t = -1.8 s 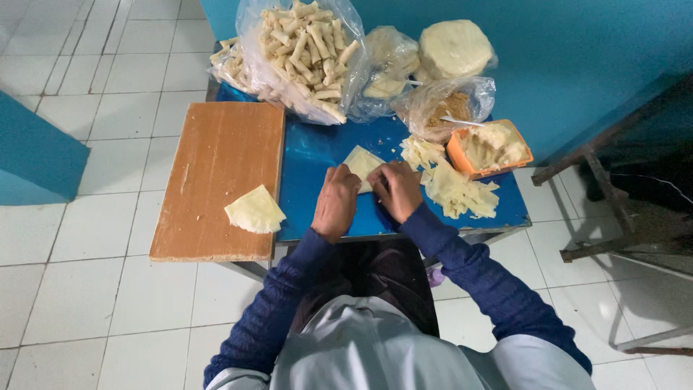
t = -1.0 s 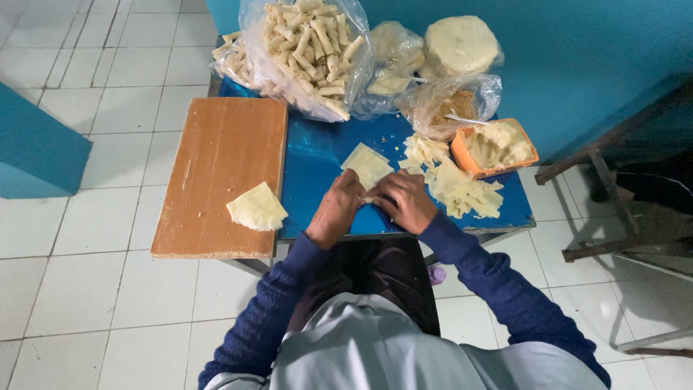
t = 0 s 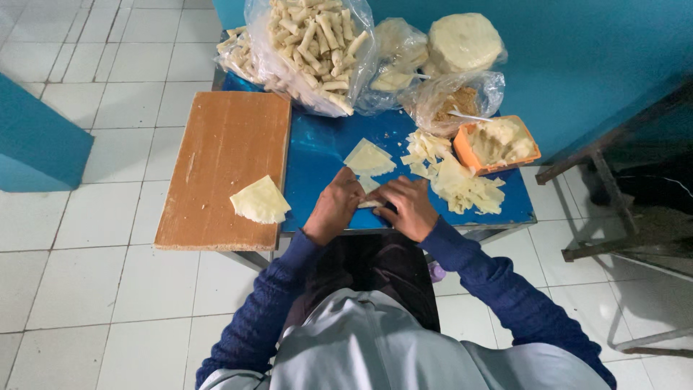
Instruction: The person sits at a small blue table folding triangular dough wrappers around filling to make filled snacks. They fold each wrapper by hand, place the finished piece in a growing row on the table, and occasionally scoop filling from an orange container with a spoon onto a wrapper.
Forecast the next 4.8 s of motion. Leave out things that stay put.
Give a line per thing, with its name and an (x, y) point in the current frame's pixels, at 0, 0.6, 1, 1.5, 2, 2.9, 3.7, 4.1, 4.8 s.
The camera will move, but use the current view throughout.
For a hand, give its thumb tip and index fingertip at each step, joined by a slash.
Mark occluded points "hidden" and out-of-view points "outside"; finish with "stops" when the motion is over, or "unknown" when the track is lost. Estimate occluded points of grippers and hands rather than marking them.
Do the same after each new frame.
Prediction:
triangular dough wrapper: (369, 199) (368, 198) (374, 204) (379, 211) (378, 211) (403, 212) (402, 209) (399, 198) hidden
triangular dough wrapper: hidden hidden (358, 197) (363, 196) (366, 199) (366, 199) (366, 199) (366, 199) (377, 197)
left hand: (359, 197)/(361, 195) (346, 200)/(352, 190) (346, 200)/(353, 188) (348, 200)/(353, 189) (359, 217)/(362, 210) (403, 229)/(404, 217) (398, 218)/(397, 210) (354, 209)/(345, 197) (372, 196)/(368, 181)
right hand: (377, 210)/(372, 199) (374, 212)/(371, 205) (383, 218)/(384, 210) (388, 226)/(391, 218) (382, 226)/(382, 218) (412, 220)/(411, 215) (420, 224)/(409, 215) (418, 204)/(402, 182) (374, 5)/outside

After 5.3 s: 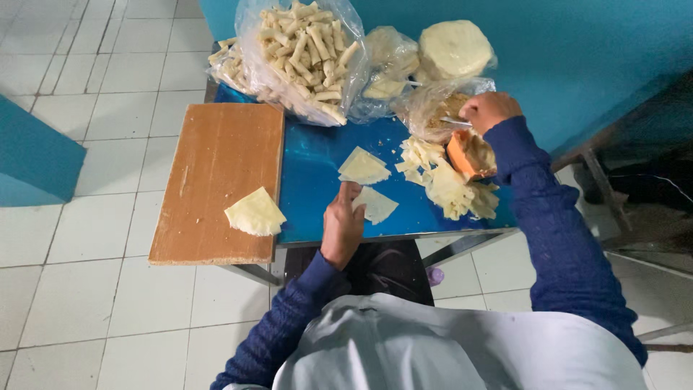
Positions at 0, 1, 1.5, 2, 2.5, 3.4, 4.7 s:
white plastic spoon: (456, 120) (467, 114) (385, 199) (386, 207) (469, 103) (466, 114) (466, 114)
left hand: (363, 204)/(356, 186) (350, 215)/(342, 187) (353, 216)/(341, 186) (359, 211)/(353, 184) (366, 226)/(362, 191) (368, 222)/(362, 201) (368, 215)/(365, 213)
right hand: (461, 110)/(463, 111) (475, 112)/(472, 110) (403, 200)/(401, 198) (414, 215)/(398, 206) (482, 101)/(479, 109) (387, 212)/(380, 199) (372, 217)/(373, 208)

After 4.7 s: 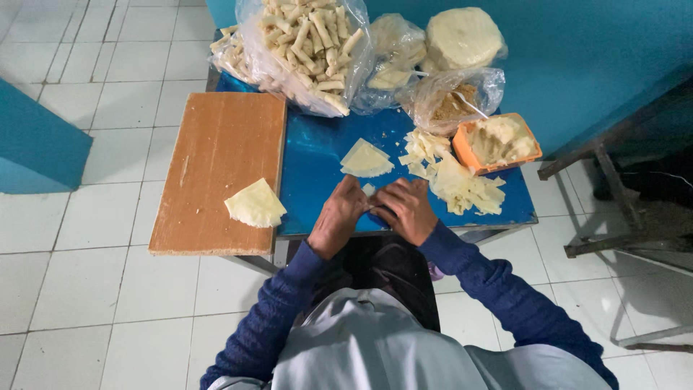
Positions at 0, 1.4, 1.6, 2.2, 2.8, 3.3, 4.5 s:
white plastic spoon: (471, 106) (471, 106) (471, 106) (471, 106) (469, 101) (467, 97) (413, 160)
triangular dough wrapper: (369, 197) (364, 184) (364, 180) (374, 177) hidden hidden hidden
triangular dough wrapper: (366, 159) (366, 159) (366, 159) (366, 159) (373, 159) (371, 160) (352, 196)
left hand: (369, 209)/(366, 206) (348, 173)/(345, 163) (348, 168)/(344, 157) (352, 169)/(341, 158) (357, 161)/(351, 154) (351, 157)/(346, 152) (341, 209)/(329, 182)
right hand: (373, 211)/(374, 201) (387, 192)/(367, 173) (379, 190)/(364, 168) (380, 181)/(379, 172) (454, 48)/(443, 45) (477, 94)/(476, 98) (434, 165)/(430, 160)

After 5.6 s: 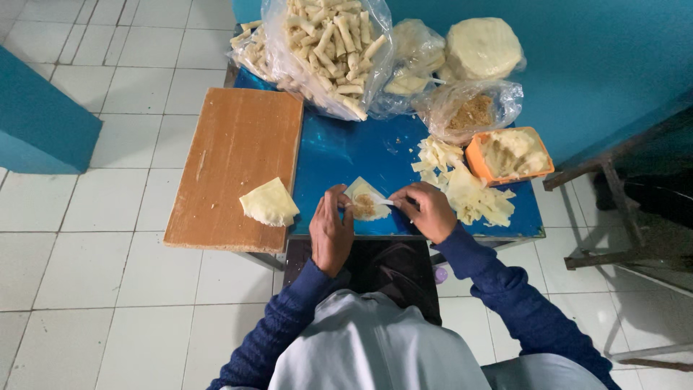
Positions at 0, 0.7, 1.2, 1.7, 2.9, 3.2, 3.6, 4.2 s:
white plastic spoon: (383, 202) (436, 158) (476, 125) stops
triangular dough wrapper: (365, 200) (367, 200) (367, 200) (366, 200) (364, 191) (362, 198) (362, 194) (363, 184)
left hand: (349, 206)/(342, 187) (349, 205)/(349, 191) (356, 211)/(354, 187) (361, 223)/(358, 196) (363, 209)/(363, 207) (356, 203)/(360, 201) (347, 195)/(352, 186) (347, 201)/(342, 197)
right hand: (396, 202)/(394, 197) (453, 142)/(445, 137) (392, 208)/(394, 205) (378, 217)/(373, 209) (368, 208)/(371, 199) (370, 202)/(368, 196) (375, 209)/(366, 192) (372, 188)/(354, 162)

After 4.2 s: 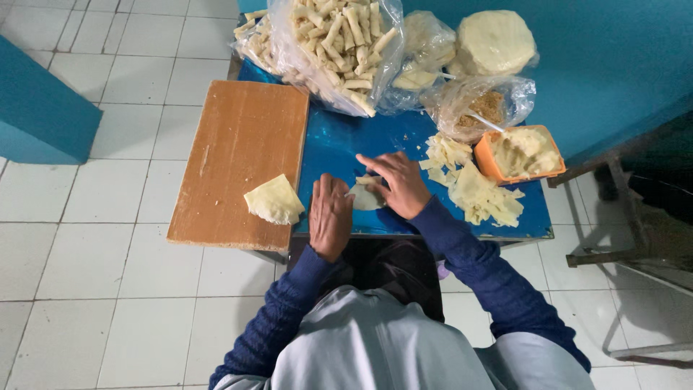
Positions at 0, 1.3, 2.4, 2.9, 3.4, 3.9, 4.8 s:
white plastic spoon: (486, 122) (486, 107) (388, 192) (391, 200) (491, 115) stops
triangular dough wrapper: (365, 198) (395, 185) (372, 196) stops
left hand: (352, 197)/(346, 193) (382, 177)/(374, 168) (355, 203)/(345, 181) (361, 201)/(354, 181) (366, 209)/(358, 186) (366, 217)/(363, 194) (369, 212)/(368, 199)
right hand: (377, 184)/(359, 158) (497, 104)/(491, 110) (406, 191)/(405, 188) (415, 205)/(403, 197) (506, 125)/(501, 123) (397, 202)/(402, 196) (382, 194)/(384, 191)

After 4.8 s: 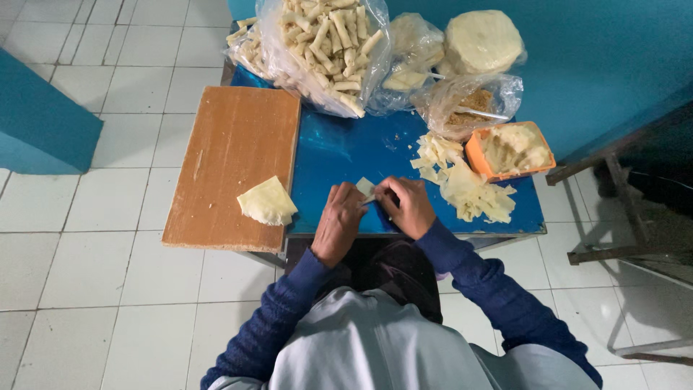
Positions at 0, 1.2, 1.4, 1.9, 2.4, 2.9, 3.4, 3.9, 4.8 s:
triangular dough wrapper: (367, 193) (365, 192) (365, 191) (358, 179) hidden hidden hidden hidden hidden
stack of triangular dough wrappers: (267, 202) (267, 202) (267, 202) (271, 202) (274, 200) (353, 190) (367, 202) (344, 202) (324, 193)
thin stack of triangular dough wrappers: hidden hidden hidden hidden hidden hidden hidden (394, 196) (378, 204)
left hand: (365, 212)/(363, 199) (361, 196)/(360, 194) (358, 190)/(359, 188) (269, 200)/(251, 179) (266, 200)/(252, 189) (335, 180)/(344, 174) (367, 194)/(360, 188) (341, 186)/(338, 183) (379, 199)/(371, 195)
right hand: (378, 195)/(380, 192) (371, 200)/(371, 191) (379, 204)/(369, 190) (369, 189)/(359, 165) (359, 59)/(358, 37) (348, 210)/(353, 189) (380, 194)/(376, 195) (402, 185)/(402, 186) (387, 196)/(383, 200)

